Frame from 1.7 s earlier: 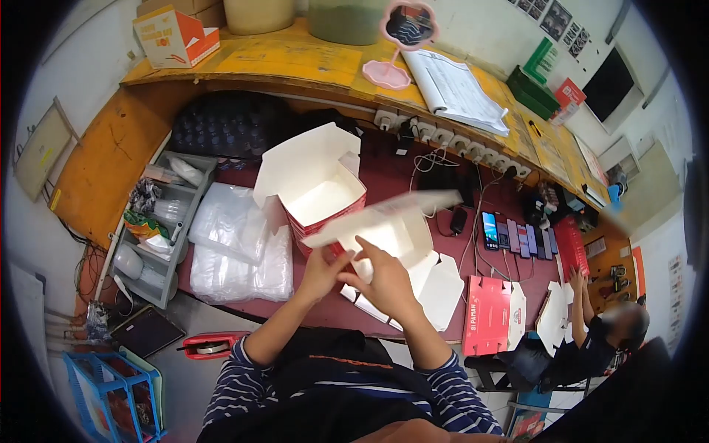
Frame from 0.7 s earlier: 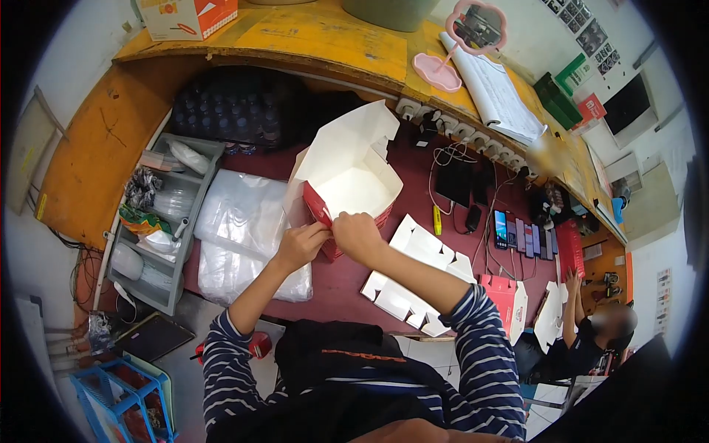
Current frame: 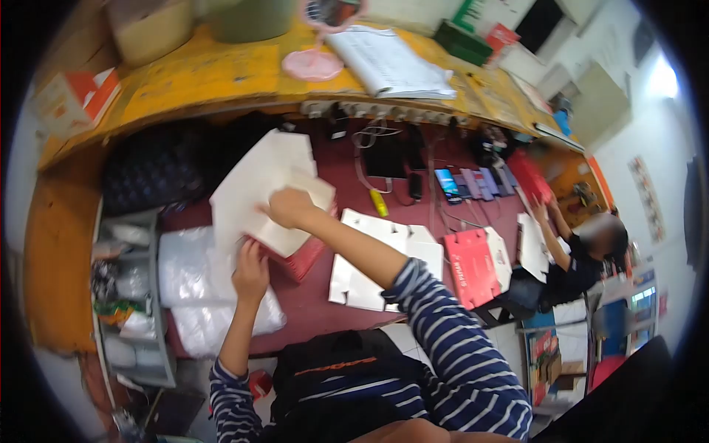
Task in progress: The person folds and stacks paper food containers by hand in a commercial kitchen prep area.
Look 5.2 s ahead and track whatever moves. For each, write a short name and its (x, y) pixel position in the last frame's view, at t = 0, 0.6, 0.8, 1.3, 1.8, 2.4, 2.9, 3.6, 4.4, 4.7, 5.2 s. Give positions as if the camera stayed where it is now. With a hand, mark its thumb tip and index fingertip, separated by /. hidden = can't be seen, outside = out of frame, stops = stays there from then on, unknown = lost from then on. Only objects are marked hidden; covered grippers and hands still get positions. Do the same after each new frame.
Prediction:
stack of nested red food boxes: (294, 253) (312, 237) (299, 235) (297, 226) stops
red and white paper food box: (284, 216) (276, 215) (251, 213) (273, 205) hidden hidden hidden hidden hidden hidden hidden
red and white paper food box: (377, 264) (377, 264) (377, 264) (381, 264) (386, 264) (402, 238) (420, 248) (378, 281) (370, 223) (384, 243) (372, 242)
left hand: (266, 256)/(255, 241) (291, 265)/(269, 264) (276, 266)/(255, 263) (358, 297)/(356, 278) (382, 286)/(377, 286) (420, 275)/(411, 256) (383, 272)/(408, 258) (341, 287)/(342, 271) (382, 279)/(376, 266) (402, 276)/(398, 265) (369, 276)/(372, 277)
right hand: (265, 209)/(280, 204) (347, 168)/(348, 172) (391, 250)/(414, 240) (427, 280)/(452, 268) (395, 319)/(392, 321) (455, 274)/(462, 272) (448, 280)/(455, 264) (451, 279)/(435, 270) (460, 258)/(450, 251) (420, 268)/(425, 257) (403, 278)/(409, 251)

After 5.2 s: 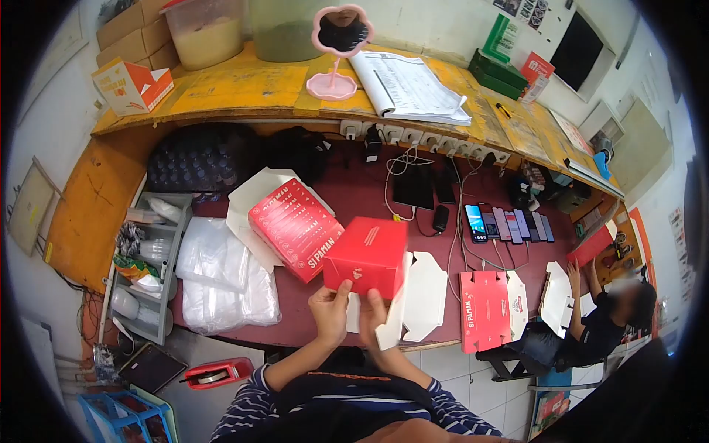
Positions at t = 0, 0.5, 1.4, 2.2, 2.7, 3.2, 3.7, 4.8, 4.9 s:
stack of nested red food boxes: (294, 227) (292, 226) (315, 209) (282, 273) (297, 255) (315, 246) (316, 241) (305, 226) (305, 226)
red and white paper food box: (368, 257) (392, 273) (266, 220) (276, 211) (282, 221) (291, 215) (289, 212) (287, 194) (287, 194)
red and white paper food box: (418, 297) (418, 297) (418, 297) (418, 297) (418, 297) (418, 297) (391, 289) (465, 290) (463, 273)
left hand: (346, 282)/(350, 285) (255, 221)/(246, 213) (275, 270)/(275, 265) (271, 266)/(272, 258) (283, 260)/(266, 242) (303, 264)/(287, 253) (304, 259)/(291, 250) (387, 321)/(395, 327) (389, 311)/(401, 312)
right hand: (374, 290)/(390, 267) (363, 296)/(374, 285) (267, 271)/(273, 263) (262, 246)/(265, 242) (279, 198)/(292, 195) (352, 199)/(351, 202) (348, 304)/(358, 298) (436, 335)/(433, 321) (448, 338)/(444, 322)

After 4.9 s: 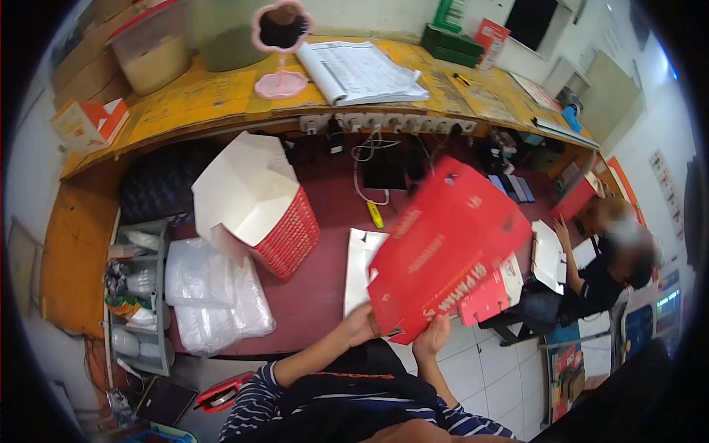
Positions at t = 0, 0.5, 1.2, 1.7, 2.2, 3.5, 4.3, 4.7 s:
red and white paper food box: (445, 248) (451, 249) (420, 273) (442, 268) (391, 310) (394, 265) (400, 250) (366, 267)
left hand: (378, 299)/(391, 298) (408, 328)/(417, 302) (407, 305)/(407, 289) (380, 289)/(380, 278) (321, 279)/(332, 270) (371, 291)/(369, 281) (357, 281)/(358, 284) (345, 309)/(339, 306)
right hand: (441, 316)/(435, 301) (466, 299)/(465, 292) (430, 300)/(433, 293) (409, 314)/(428, 293) (436, 304)/(423, 296) (400, 284)/(406, 280) (407, 278)/(413, 259) (371, 273)/(377, 260)

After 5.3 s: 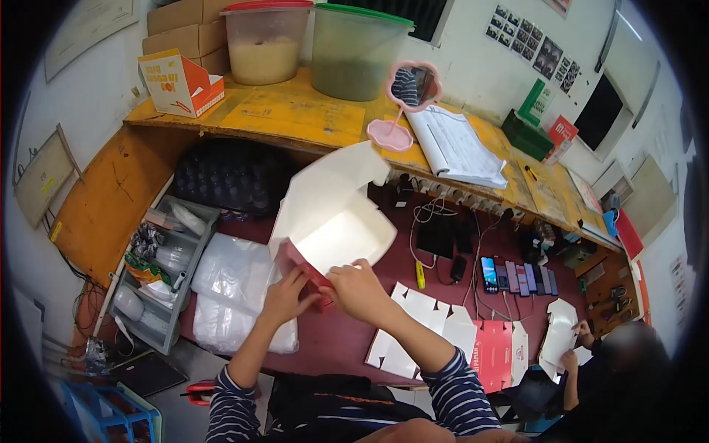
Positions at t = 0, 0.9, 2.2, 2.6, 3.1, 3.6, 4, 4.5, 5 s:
stack of nested red food boxes: (323, 299) (320, 301) (334, 270) (345, 273) stops
red and white paper food box: (341, 233) (327, 233) (318, 237) stops
red and white paper food box: (423, 330) (423, 330) (423, 334) (432, 334) (458, 302) (430, 324) (440, 324) (447, 316) (464, 333)
left hand: (315, 293)/(311, 275) (305, 285)/(307, 280) (319, 293)/(303, 277) (323, 290)/(310, 273) (417, 337)/(423, 335) (447, 348)/(447, 330) (427, 337)/(442, 329) (422, 333)/(417, 318) (409, 309)/(426, 311)
right hand: (324, 290)/(334, 286) (305, 266)/(310, 264) (366, 345)/(384, 346) (392, 345)/(396, 346) (456, 362)/(455, 351) (463, 356)/(471, 356) (473, 350)/(476, 339) (470, 357)/(485, 342) (397, 357)/(408, 344)

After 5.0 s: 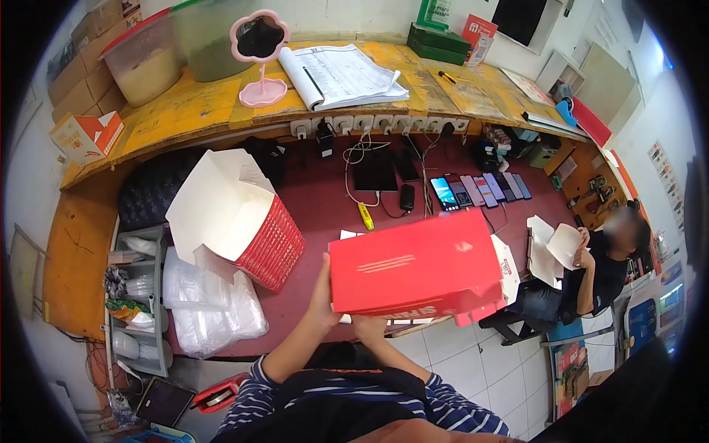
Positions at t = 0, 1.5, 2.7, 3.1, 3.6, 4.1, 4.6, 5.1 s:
stack of nested red food boxes: (264, 241) (264, 241) (264, 241) (264, 241) (264, 241) (264, 241) (260, 261) (255, 243)
red and white paper food box: (412, 266) (348, 222) (326, 247) (217, 220) (223, 217) (235, 212) (249, 225) (228, 217)
left hand: (323, 257)/(348, 254) (332, 271)/(331, 262) (287, 277)/(278, 263) (231, 278)/(224, 266) (224, 271)/(222, 270) (220, 266)/(217, 257) (247, 271)/(218, 255) (251, 269)/(220, 252)
right hand: (344, 310)/(350, 294) (414, 267)/(405, 251) (285, 298)/(290, 278) (219, 271)/(224, 263) (229, 264)/(235, 257) (216, 253)/(222, 251) (245, 180)/(268, 177) (310, 227)/(327, 234)

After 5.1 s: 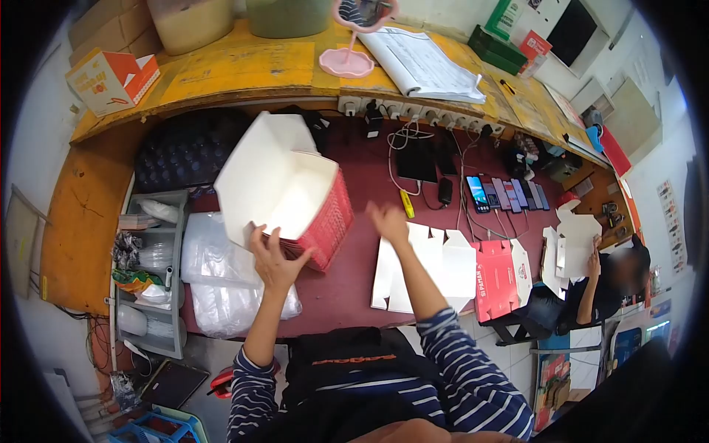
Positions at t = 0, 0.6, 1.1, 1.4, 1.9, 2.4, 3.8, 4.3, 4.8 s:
stack of nested red food boxes: (321, 224) (366, 232) (398, 207) stops
red and white paper food box: (288, 190) (304, 187) (294, 156) hidden hidden hidden hidden hidden hidden
red and white paper food box: (421, 269) (436, 268) (458, 254) (406, 232) (404, 258) (442, 259) (377, 216) (384, 213) (403, 233)
left hand: (309, 250)/(279, 230) (300, 253)/(280, 223) (393, 291)/(396, 290) (419, 285)/(420, 275) (411, 285)/(406, 262) (402, 281)/(402, 266) (383, 260)/(390, 263) (369, 264)/(368, 254) (356, 255)/(377, 250)
right hand: (371, 211)/(383, 219) (402, 286)/(403, 285) (428, 298)/(426, 290) (477, 291)/(470, 278) (441, 282)/(440, 277) (412, 300)/(425, 279) (436, 260)/(397, 249) (448, 248)/(441, 236) (423, 256)/(427, 243)

